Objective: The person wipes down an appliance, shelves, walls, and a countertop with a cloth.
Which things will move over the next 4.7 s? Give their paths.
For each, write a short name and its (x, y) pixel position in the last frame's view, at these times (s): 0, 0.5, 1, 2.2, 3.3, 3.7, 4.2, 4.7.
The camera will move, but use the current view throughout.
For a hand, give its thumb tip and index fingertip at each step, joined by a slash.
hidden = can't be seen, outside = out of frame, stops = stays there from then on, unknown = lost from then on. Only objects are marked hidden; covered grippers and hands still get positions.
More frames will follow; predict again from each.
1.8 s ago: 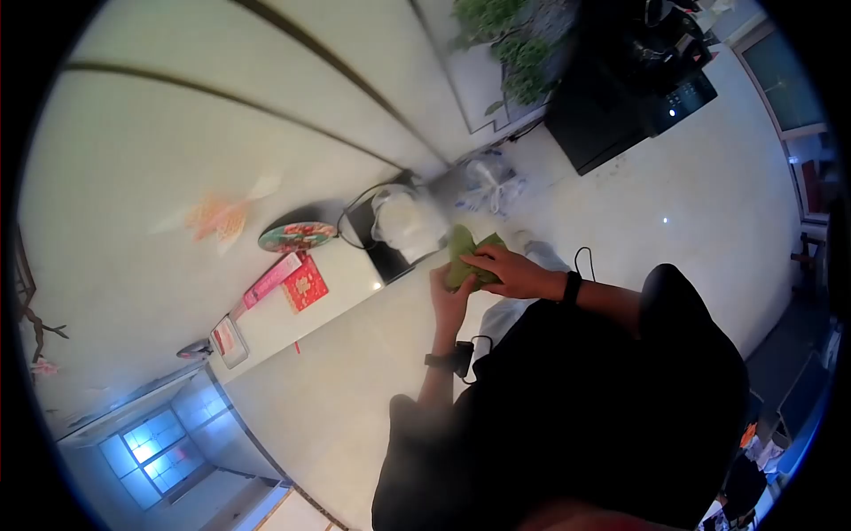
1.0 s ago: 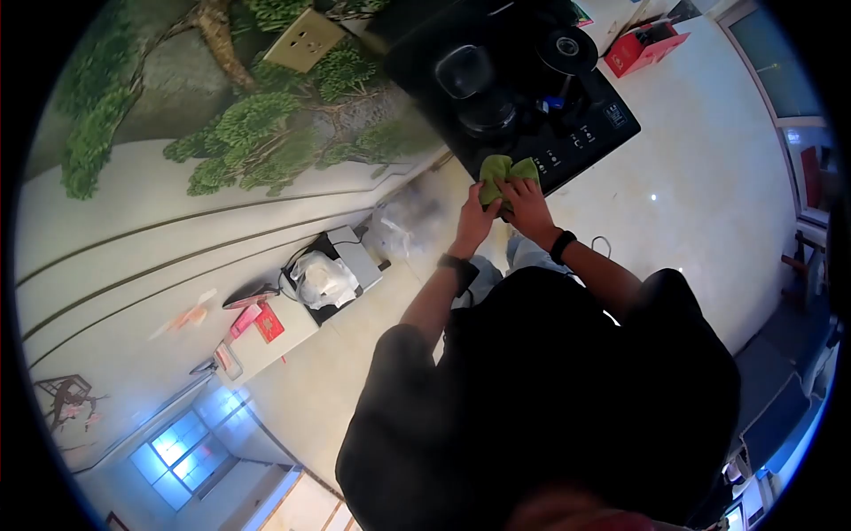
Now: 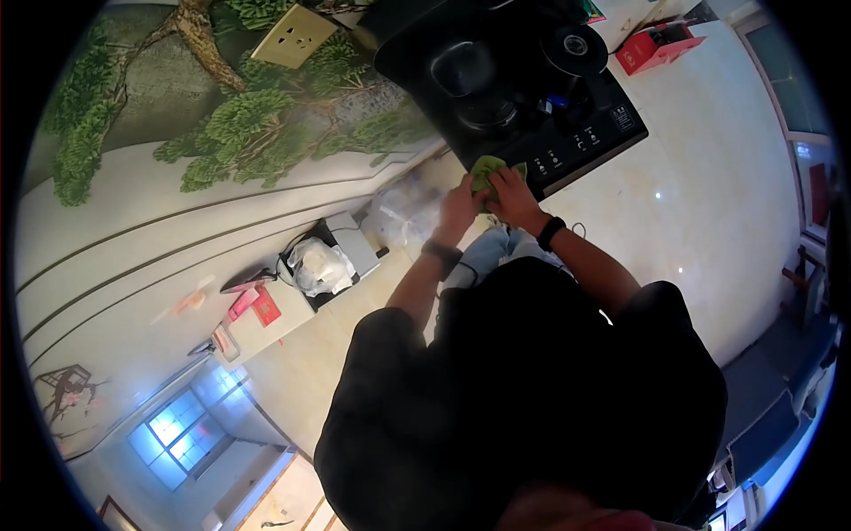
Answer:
green cleaning cloth: (492, 174) (499, 169) (570, 148) (658, 114) outside outside outside (697, 54)
left hand: (487, 192)/(473, 179) (498, 187)/(486, 172) (571, 168)/(556, 160) (666, 127)/(647, 109) outside outside (463, 14)/(431, 6) (703, 85)/(684, 48)
right hand: (489, 202)/(490, 179) (496, 197)/(499, 176) (570, 179)/(573, 156) (665, 130)/(654, 103) outside outside (485, 14)/outside (716, 80)/(702, 42)

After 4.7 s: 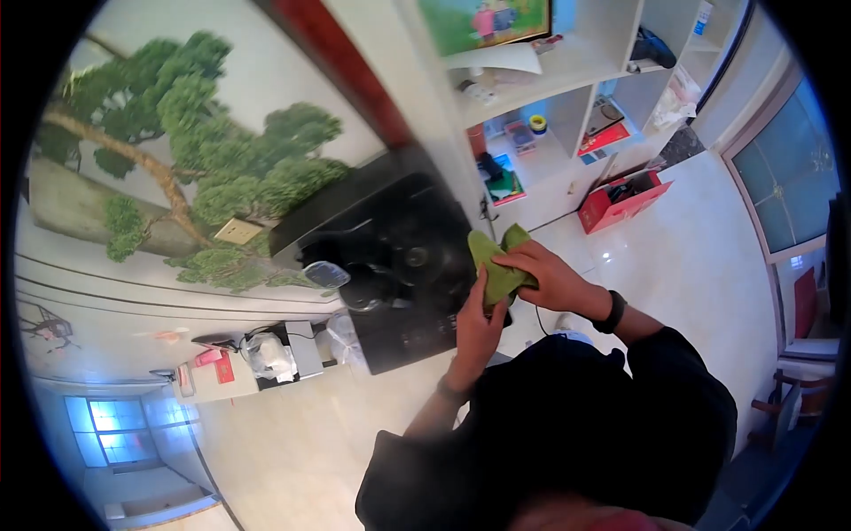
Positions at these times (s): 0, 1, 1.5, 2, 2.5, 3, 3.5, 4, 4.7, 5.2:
green cleaning cloth: (499, 267) (547, 99) (597, 79) (540, 89) (563, 41) (569, 52) (585, 59) (598, 66) outside (648, 12)
left hand: (504, 296)/(483, 263) (548, 117)/(535, 91) (597, 98)/(591, 73) (551, 105)/(533, 86) (582, 64)/(561, 44) (579, 71)/(567, 56) (592, 80)/(580, 64) (603, 88)/(593, 64) (646, 5)/outside (642, 20)/outside
right hand: (523, 288)/(497, 256) (561, 117)/(549, 86) (607, 102)/(599, 73) (559, 104)/(544, 82) (588, 57)/(571, 34) (587, 67)/(573, 49) (603, 83)/(590, 62) (613, 88)/(605, 66) (656, 5)/outside (654, 22)/outside

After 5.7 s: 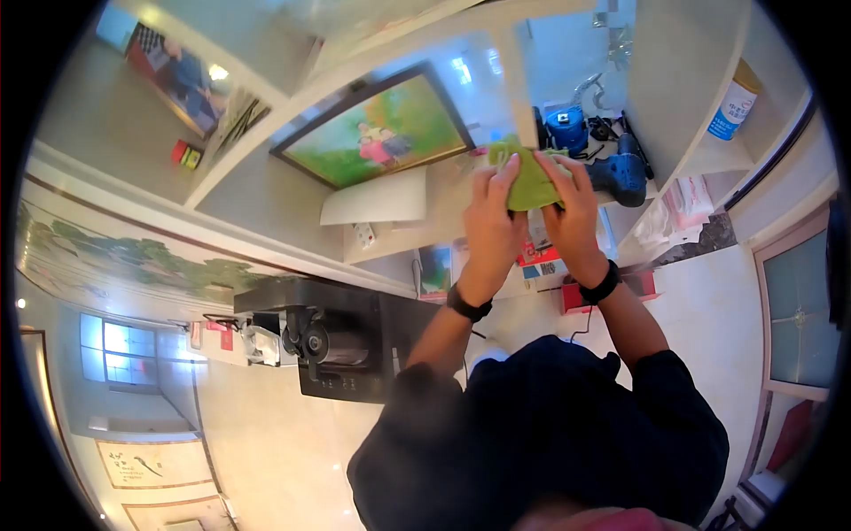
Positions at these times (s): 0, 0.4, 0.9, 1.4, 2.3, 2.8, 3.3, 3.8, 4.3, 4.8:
green cleaning cloth: (527, 178) (471, 226) (373, 260) (416, 253) (431, 414) (353, 395) (317, 376) (337, 381) (319, 385) (354, 389)
left hand: (517, 192)/(517, 156) (467, 249)/(458, 215) (375, 279)/(357, 255) (410, 273)/(401, 251) (428, 421)/(428, 403) (351, 407)/(347, 391) (316, 390)/(313, 378) (333, 388)/(335, 376) (319, 400)/(319, 387) (352, 401)/(349, 388)
right hand: (544, 192)/(538, 153) (489, 243)/(482, 216) (385, 274)/(370, 254) (430, 267)/(419, 246) (433, 427)/(435, 411) (359, 412)/(353, 396) (321, 392)/(316, 383) (337, 395)/(337, 383) (318, 401)/(314, 389) (355, 407)/(353, 395)

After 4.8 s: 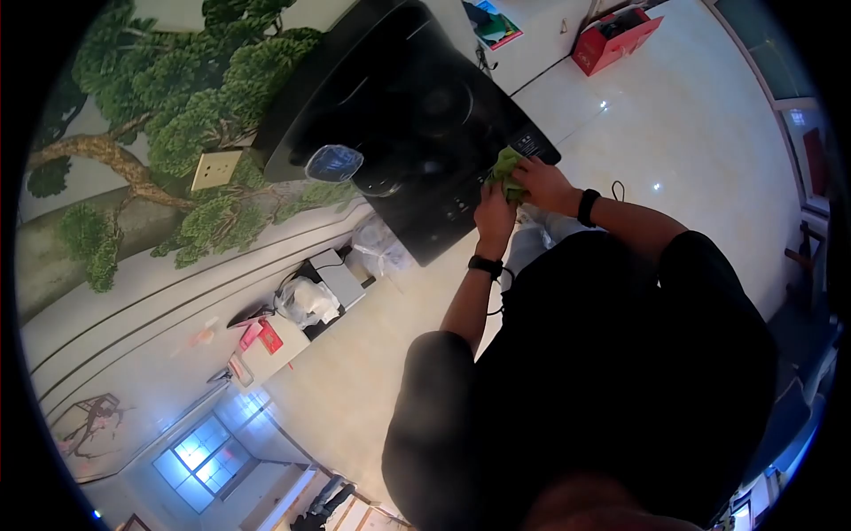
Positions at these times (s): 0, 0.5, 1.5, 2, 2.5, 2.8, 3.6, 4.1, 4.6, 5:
green cleaning cloth: (508, 171) (526, 134) (406, 218) (451, 255) (439, 343) (391, 354) (180, 338) (143, 309) (177, 291) (151, 327)
left hand: (513, 196)/(499, 179) (530, 161)/(518, 145) (405, 232)/(395, 220) (449, 273)/(441, 258) (441, 370)/(426, 343) (384, 363)/(376, 351) (199, 346)/(174, 347) (158, 311)/(139, 320) (192, 298)/(173, 298) (163, 329)/(148, 335)
right hand: (524, 197)/(513, 179) (541, 156)/(532, 135) (412, 228)/(402, 213) (453, 268)/(453, 250) (447, 339)/(447, 326) (400, 356)/(398, 340) (200, 334)/(178, 336) (158, 301)/(139, 312) (192, 287)/(174, 290) (162, 321)/(148, 326)

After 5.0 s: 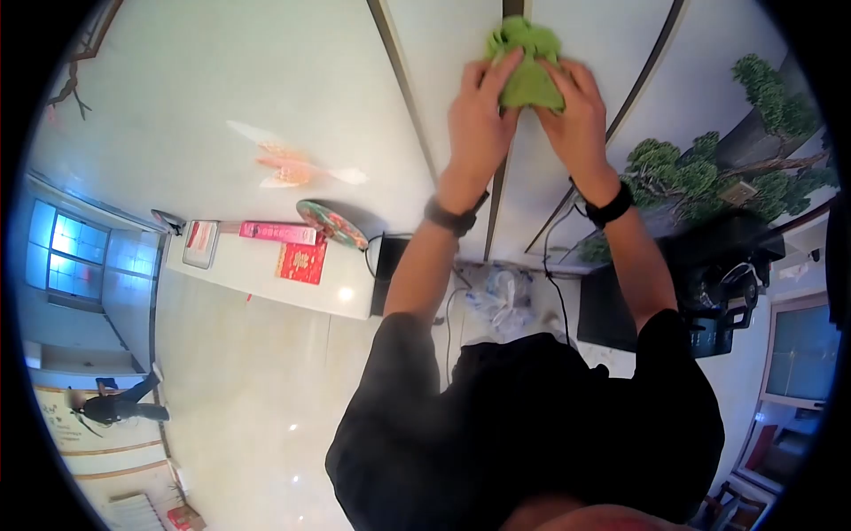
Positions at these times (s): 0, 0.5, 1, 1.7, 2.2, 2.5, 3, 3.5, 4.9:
green cleaning cloth: (527, 66) (491, 157) (526, 115) (506, 116) (349, 77) (332, 113) (298, 161) (326, 271) (331, 280)
left hand: (514, 101)/(523, 56) (484, 173)/(481, 145) (521, 127)/(525, 94) (489, 145)/(495, 106) (347, 92)/(335, 64) (333, 133)/(322, 109) (294, 174)/(287, 158) (319, 286)/(319, 264) (326, 287)/(326, 275)
right hand: (541, 101)/(541, 60) (503, 171)/(500, 148) (532, 133)/(542, 101) (509, 140)/(517, 109) (370, 88)/(363, 63) (349, 132)/(342, 109) (311, 171)/(304, 154) (329, 289)/(331, 270) (329, 293)/(334, 280)

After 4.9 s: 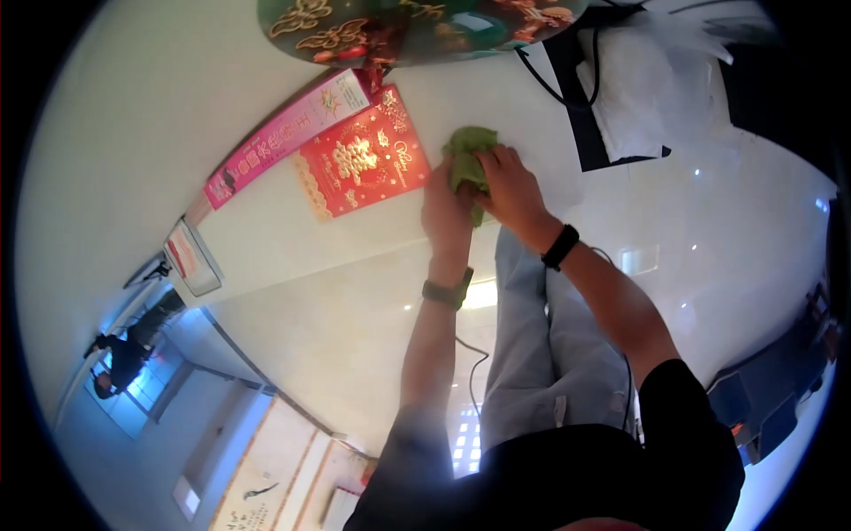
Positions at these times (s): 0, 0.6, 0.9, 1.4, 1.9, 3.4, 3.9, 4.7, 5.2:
green cleaning cloth: (468, 161) (522, 190) (485, 152) (548, 175) (493, 129) (273, 264) (255, 229) (250, 240) (267, 213)
left hand: (466, 185)/(448, 156) (523, 217)/(506, 191) (488, 170)/(469, 158) (547, 202)/(530, 179) (494, 153)/(473, 137) (277, 281)/(270, 270) (259, 241)/(248, 227) (249, 252)/(240, 238) (266, 229)/(256, 212)
right hand: (480, 192)/(478, 156) (537, 220)/(533, 193) (505, 180)/(500, 154) (561, 205)/(560, 183) (514, 156)/(502, 126) (278, 279)/(276, 269) (262, 245)/(256, 227) (260, 255)/(253, 235) (277, 232)/(273, 210)

